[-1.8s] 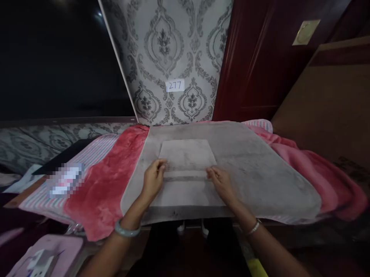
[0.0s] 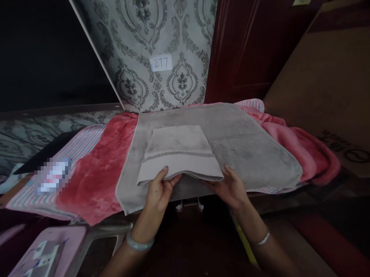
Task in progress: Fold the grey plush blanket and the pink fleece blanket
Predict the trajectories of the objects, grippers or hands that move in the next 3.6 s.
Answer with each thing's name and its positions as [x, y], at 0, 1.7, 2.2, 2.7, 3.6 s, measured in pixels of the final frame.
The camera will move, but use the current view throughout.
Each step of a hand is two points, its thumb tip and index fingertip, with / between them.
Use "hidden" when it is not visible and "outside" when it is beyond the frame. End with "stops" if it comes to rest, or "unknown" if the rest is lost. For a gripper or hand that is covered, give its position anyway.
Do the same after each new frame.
small folded grey towel: [179, 152] [175, 161] [211, 161] [282, 161] hidden
left hand: [169, 168]/[159, 159] [149, 152]/[147, 145] unknown
right hand: [221, 166]/[212, 164] [201, 149]/[195, 151] unknown

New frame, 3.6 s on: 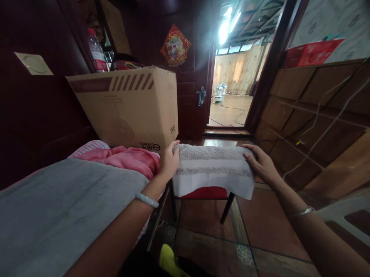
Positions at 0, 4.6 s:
right hand: [243, 153]/[239, 147] outside

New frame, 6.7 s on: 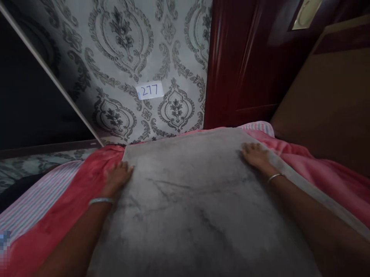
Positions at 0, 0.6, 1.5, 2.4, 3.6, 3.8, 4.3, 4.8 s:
left hand: [146, 167]/[141, 160] [132, 210]/[129, 194] [170, 262]/[166, 230] [257, 248]/[243, 215] [185, 201]/[177, 185] [156, 208]/[146, 194] [162, 190]/[155, 177] [148, 176]/[142, 168]
right hand: [238, 150]/[240, 146] [259, 187]/[258, 175] [223, 242]/[216, 215] [302, 201]/[298, 188] [250, 190]/[248, 177] [251, 190]/[249, 177] [240, 173]/[238, 164] [229, 174]/[227, 164]

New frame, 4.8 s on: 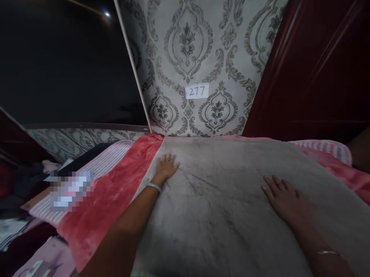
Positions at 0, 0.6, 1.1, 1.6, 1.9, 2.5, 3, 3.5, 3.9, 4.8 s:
left hand: [179, 164]/[175, 156] [184, 155]/[182, 148] [181, 149]/[172, 145] [203, 168]/[201, 158] [201, 168]/[199, 159] [200, 170]/[198, 160] [201, 169]/[200, 159] [202, 169]/[200, 160] [157, 188]/[155, 175] [155, 181]/[152, 172]
right hand: [265, 188]/[265, 177] [264, 187]/[264, 177] [262, 182]/[262, 173] [269, 169]/[270, 161] [294, 156]/[295, 153] [307, 149]/[304, 146] [282, 155]/[285, 149] [347, 219]/[354, 210] outside [333, 234]/[333, 218]

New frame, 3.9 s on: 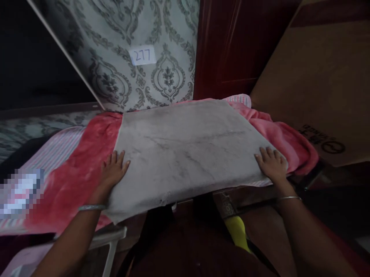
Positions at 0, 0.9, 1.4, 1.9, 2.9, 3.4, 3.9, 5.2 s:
left hand: [127, 161]/[122, 152] [123, 155]/[118, 150] [125, 154]/[120, 150] [168, 156]/[167, 144] [147, 175]/[144, 163] [131, 173]/[129, 163] [119, 153]/[114, 150] [140, 154]/[140, 149]
right hand: [256, 154]/[259, 148] [235, 145]/[236, 138] [235, 154]/[234, 145] [204, 149]/[203, 139] [179, 166]/[174, 155] [203, 178]/[196, 170] [241, 142]/[237, 135] [211, 136]/[210, 135]

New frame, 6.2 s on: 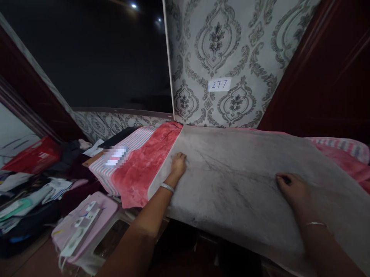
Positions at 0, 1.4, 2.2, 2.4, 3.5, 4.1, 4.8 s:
left hand: [183, 160]/[188, 156] [172, 155]/[173, 151] [169, 155]/[172, 154] [180, 158]/[182, 155] [192, 159]/[193, 159] [191, 155]/[190, 157] [190, 154]/[187, 156]

